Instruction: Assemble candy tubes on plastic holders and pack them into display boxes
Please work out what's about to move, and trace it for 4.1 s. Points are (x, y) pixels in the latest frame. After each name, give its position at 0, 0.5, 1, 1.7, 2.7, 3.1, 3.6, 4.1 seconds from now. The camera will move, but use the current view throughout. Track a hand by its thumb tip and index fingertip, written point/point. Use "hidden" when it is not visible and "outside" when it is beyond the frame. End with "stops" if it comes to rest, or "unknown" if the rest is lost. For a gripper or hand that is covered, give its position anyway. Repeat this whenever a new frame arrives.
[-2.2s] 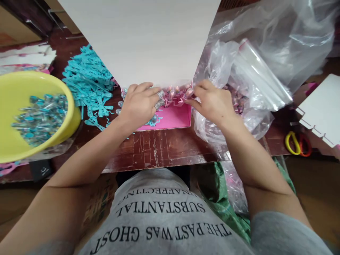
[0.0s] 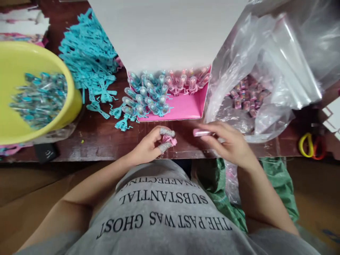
pink plastic holder: (169, 140) (183, 144) (186, 146) (192, 145) (180, 134) (172, 136) (163, 138) (184, 96)
clear candy tube: (202, 132) (196, 144) (205, 144) (203, 145) (188, 125) (182, 129) (173, 130) (191, 90)
clear candy tube: hidden hidden hidden hidden (195, 138) (186, 140) (178, 144) (193, 97)
left hand: (172, 147)/(174, 136) (188, 154)/(188, 131) (187, 150)/(188, 127) (192, 144)/(196, 145) (187, 142)/(182, 138) (177, 141)/(175, 138) (171, 145)/(169, 145) (99, 107)/(105, 105)
right hand: (205, 135)/(200, 125) (199, 148)/(194, 142) (205, 149)/(201, 143) (204, 146)/(202, 147) (205, 138)/(198, 130) (183, 144)/(181, 139) (176, 152)/(173, 131) (186, 98)/(189, 94)

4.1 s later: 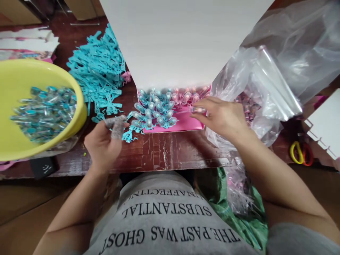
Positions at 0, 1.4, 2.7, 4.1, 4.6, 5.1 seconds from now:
pink plastic holder: hidden hidden (194, 147) (187, 151) (188, 141) (202, 111)
clear candy tube: hidden hidden (207, 147) (199, 148) (202, 135) (211, 105)
clear candy tube: hidden hidden hidden (200, 154) (204, 144) (213, 109)
right hand: (194, 112)/(195, 108) (234, 116)/(235, 107) (210, 152)/(206, 149) (205, 149)/(200, 159) (206, 151)/(200, 138) (208, 111)/(209, 110)

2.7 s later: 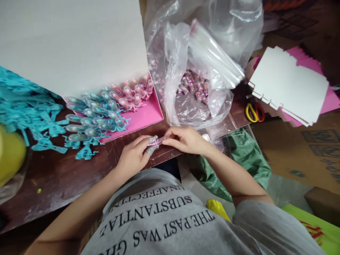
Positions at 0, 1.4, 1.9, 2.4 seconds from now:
pink plastic holder: (154, 143) (146, 149) (143, 140) (149, 105)
clear candy tube: (163, 140) (156, 143) (150, 130) (154, 96)
clear candy tube: hidden (157, 149) (155, 138) (158, 100)
left hand: (151, 146)/(155, 142) (147, 151)/(146, 151) (148, 145)/(145, 138) unknown
right hand: (162, 144)/(165, 141) (157, 143)/(162, 153) (152, 146)/(149, 133) (153, 104)/(156, 102)

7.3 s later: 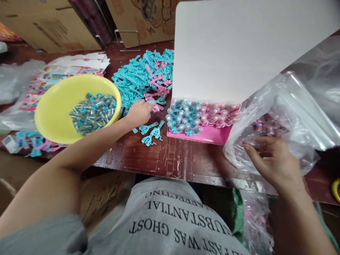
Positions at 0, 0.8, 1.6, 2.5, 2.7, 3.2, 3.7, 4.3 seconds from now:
pink plastic holder: (156, 108) (195, 153) (199, 152) (209, 155) (207, 158) (202, 152) (205, 154) (211, 129)
clear candy tube: hidden (203, 154) (207, 152) (218, 148) (219, 158) (212, 147) (218, 150) (217, 126)
clear candy tube: hidden hidden hidden (222, 162) (220, 164) (218, 157) (222, 159) (221, 130)
left hand: (146, 112)/(149, 109) (188, 154)/(192, 158) (197, 154)/(197, 156) (215, 161)/(212, 157) (208, 161)/(207, 159) (207, 158)/(205, 154) (206, 159)/(204, 153) (153, 101)/(147, 92)

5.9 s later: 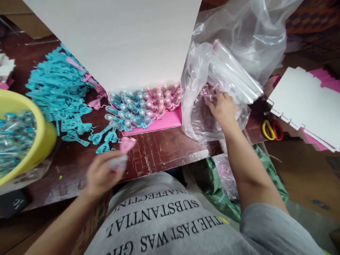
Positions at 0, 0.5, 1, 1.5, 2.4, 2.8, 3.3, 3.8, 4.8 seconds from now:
pink plastic holder: hidden (152, 142) (165, 150) (170, 145) (169, 143) (167, 145) (167, 147) (182, 155) (172, 113)
clear candy tube: hidden hidden (178, 141) (176, 145) (171, 133) (171, 136) (177, 141) (194, 153) hidden
clear candy tube: hidden hidden hidden hidden (181, 142) (179, 145) (179, 149) (197, 155) (180, 106)
right hand: (207, 101)/(211, 98) (198, 115)/(198, 111) (182, 144)/(179, 135) (175, 143)/(181, 151) (183, 147)/(178, 139) (180, 148)/(176, 141) (179, 151)/(179, 149) (186, 154)/(176, 146) (172, 112)/(175, 112)

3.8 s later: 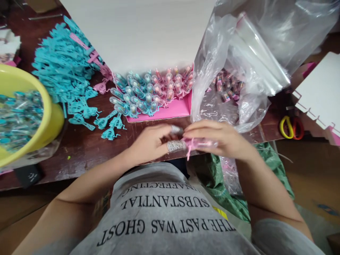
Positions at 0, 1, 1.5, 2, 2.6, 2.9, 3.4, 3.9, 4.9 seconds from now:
pink plastic holder: (190, 145) (181, 99) hidden hidden hidden hidden hidden hidden hidden
clear candy tube: (207, 145) (191, 91) (191, 94) stops
pink plastic holder: hidden hidden (100, 89) (89, 115) (155, 135) (157, 136) (166, 138) (162, 136) (156, 139)
clear candy tube: hidden hidden hidden (209, 118) (172, 134) (174, 133) (174, 135) (168, 127) (166, 130)
clear candy tube: hidden hidden hidden hidden hidden hidden hidden (221, 87) (170, 144)
left hand: (179, 138)/(176, 137) (86, 56)/(72, 47) (104, 91)/(89, 76) (95, 113)/(91, 113) (158, 133)/(158, 131) (167, 136)/(165, 132) (164, 144)/(163, 136) (167, 142)/(164, 137) (163, 145)/(160, 141)
right hand: (194, 143)/(184, 134) (181, 98)/(184, 99) (220, 89)/(224, 86) (208, 122)/(211, 112) (173, 139)/(169, 132) (173, 136)/(172, 135) (177, 131)/(178, 134) (213, 93)/(216, 88) (178, 153)/(175, 125)

